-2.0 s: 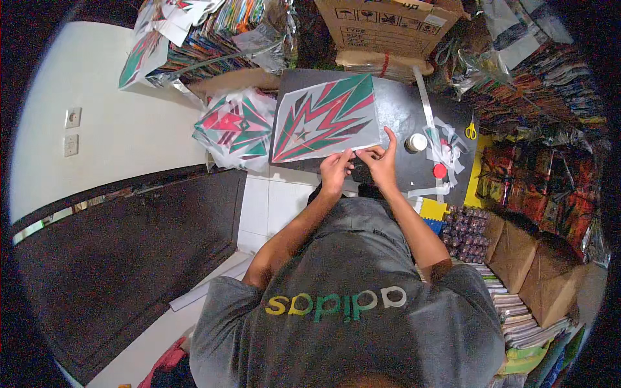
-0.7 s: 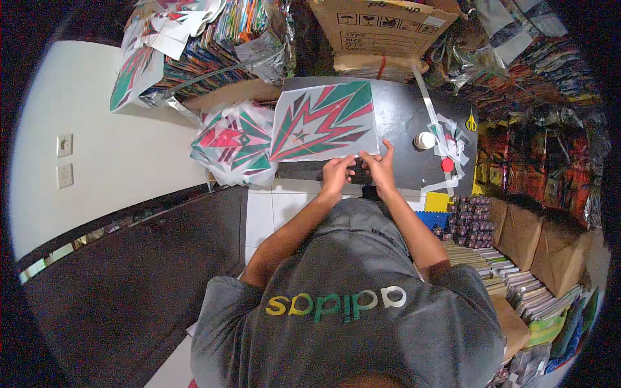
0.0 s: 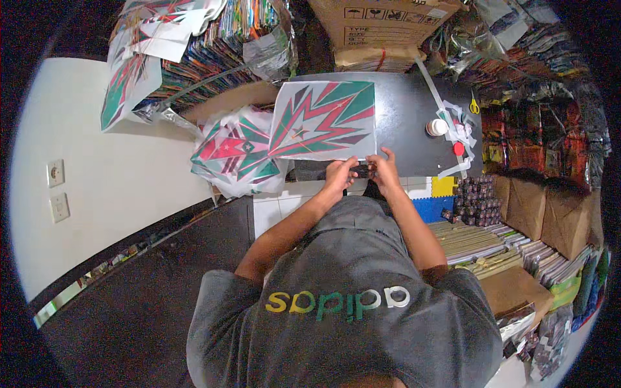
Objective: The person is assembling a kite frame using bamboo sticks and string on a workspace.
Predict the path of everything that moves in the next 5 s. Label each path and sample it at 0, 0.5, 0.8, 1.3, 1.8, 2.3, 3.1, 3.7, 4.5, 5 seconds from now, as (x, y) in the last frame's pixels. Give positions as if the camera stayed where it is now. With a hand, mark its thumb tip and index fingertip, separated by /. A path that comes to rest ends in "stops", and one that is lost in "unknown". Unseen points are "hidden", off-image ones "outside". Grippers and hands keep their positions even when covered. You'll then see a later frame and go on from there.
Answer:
white kite with red and green star pattern: (325, 121) (320, 122) (323, 123) (327, 123) (343, 118) (353, 116) (356, 124) (350, 120) (334, 112) (347, 114)
left hand: (354, 157)/(354, 163) (348, 162)/(347, 165) (351, 161)/(351, 169) (359, 158)/(358, 167) (382, 154)/(380, 160) (386, 148)/(383, 155) (386, 155)/(384, 159) (377, 153)/(377, 157) (358, 149)/(358, 152) (370, 167)/(373, 168)
right hand: (370, 157)/(382, 149) (368, 162)/(383, 155) (376, 157)/(385, 155) (384, 156)/(395, 155) (396, 149)/(409, 143) (406, 142)/(416, 132) (409, 146)/(414, 134) (402, 145)/(408, 133) (399, 139)/(401, 138) (405, 145)/(399, 149)

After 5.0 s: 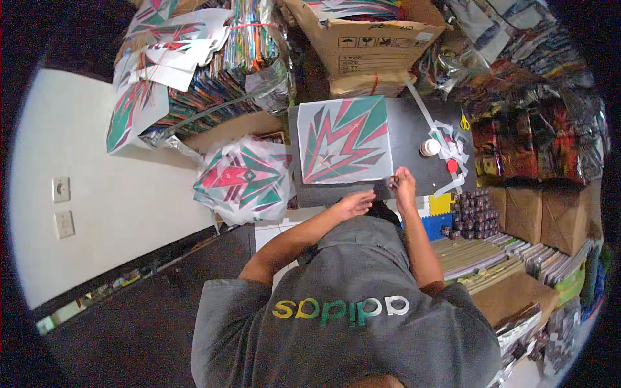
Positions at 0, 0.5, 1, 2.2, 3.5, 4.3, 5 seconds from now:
white kite with red and green star pattern: (344, 141) (344, 132) (346, 130) (342, 133) (352, 139) (345, 130) (358, 151)
left hand: (368, 190)/(371, 191) (360, 188)/(362, 186) (313, 178)/(312, 177) (314, 177)/(301, 171) (317, 172)/(315, 177) (308, 170)/(303, 167) (317, 163)/(312, 158)
right hand: (400, 167)/(395, 172) (369, 186)/(366, 186) (398, 192)/(397, 193) (407, 179)/(407, 175) (402, 171)/(403, 173) (395, 173)/(395, 159) (396, 157)/(393, 148)

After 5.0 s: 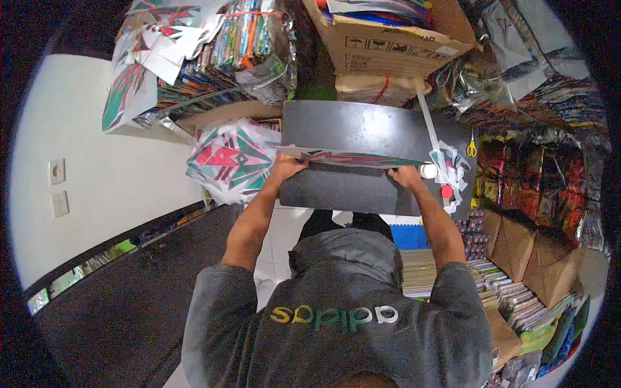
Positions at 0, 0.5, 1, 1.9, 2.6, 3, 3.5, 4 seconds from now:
white kite with red and green star pattern: (351, 158) (350, 168) (349, 180) (348, 193) (345, 198) stops
left hand: (307, 162)/(303, 156) (305, 161)/(306, 157) (305, 162)/(307, 157) (307, 160)/(308, 155) (306, 160)/(308, 155) (304, 158)/(309, 155) (301, 164)/(310, 155) (334, 177)/(321, 152)

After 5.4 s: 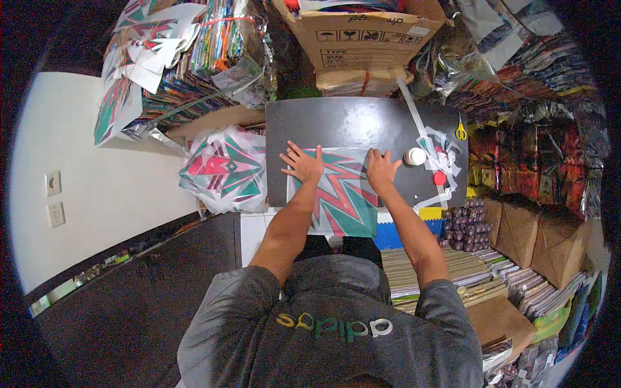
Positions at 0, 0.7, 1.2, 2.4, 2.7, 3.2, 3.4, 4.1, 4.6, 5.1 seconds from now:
left hand: (319, 147)/(289, 142) (295, 147)/(271, 140) (297, 148)/(270, 137) (321, 175)/(307, 155) (337, 174)/(327, 150) (332, 166)/(311, 146) unknown
right hand: (374, 162)/(374, 151) (373, 163)/(374, 151) (345, 155)/(368, 141) (348, 148)/(372, 138) (341, 150)/(368, 138) (339, 148)/(368, 135) (339, 149)/(368, 136) (350, 148)/(379, 142) (367, 148)/(391, 148) (381, 210)/(403, 207)

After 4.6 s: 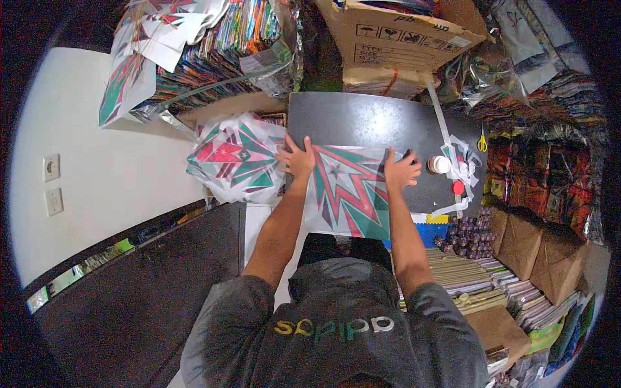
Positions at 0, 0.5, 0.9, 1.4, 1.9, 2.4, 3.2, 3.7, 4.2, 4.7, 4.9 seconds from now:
white kite with red and green star pattern: (349, 189) (353, 192) (348, 182) (341, 140) (359, 146) (393, 129) (424, 127) (397, 124) (339, 121) (350, 131) (375, 110)
left hand: (309, 140)/(287, 133) (311, 212)/(297, 201) (303, 189)/(301, 181) (281, 128)/(284, 119) (300, 108)/(310, 103) (304, 61)/(298, 45) (384, 179)/(380, 167) (368, 182)/(362, 174) (322, 180)/(318, 169) (272, 148)/(286, 148) (286, 149)/(299, 150)
right hand: (391, 151)/(415, 152) (398, 213)/(419, 212) (382, 210)/(405, 203) (386, 184)/(409, 174) (413, 119)/(432, 84) (442, 97)/(438, 90) (461, 70)/(451, 64) (421, 55)/(412, 55) (366, 52)/(363, 52) (419, 66)/(409, 65) (456, 65)/(444, 64)

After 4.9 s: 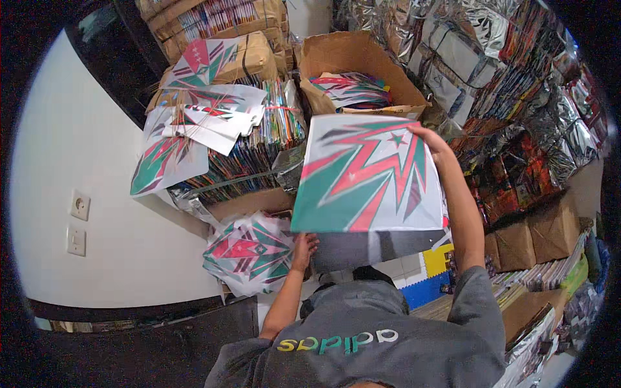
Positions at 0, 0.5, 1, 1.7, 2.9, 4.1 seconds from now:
white kite with red and green star pattern: (371, 173) (377, 74) (336, 83) stops
left hand: (302, 230)/(311, 231) (298, 225)/(307, 228) (305, 239)/(313, 243) (313, 245)/(317, 247) (283, 233)/(286, 231) (228, 218)/(225, 214)
right hand: (408, 128)/(401, 130) (419, 79)/(415, 80) (370, 79)/(366, 78) (380, 76)/(374, 84) (290, 231)/(291, 232) (304, 220)/(303, 223)

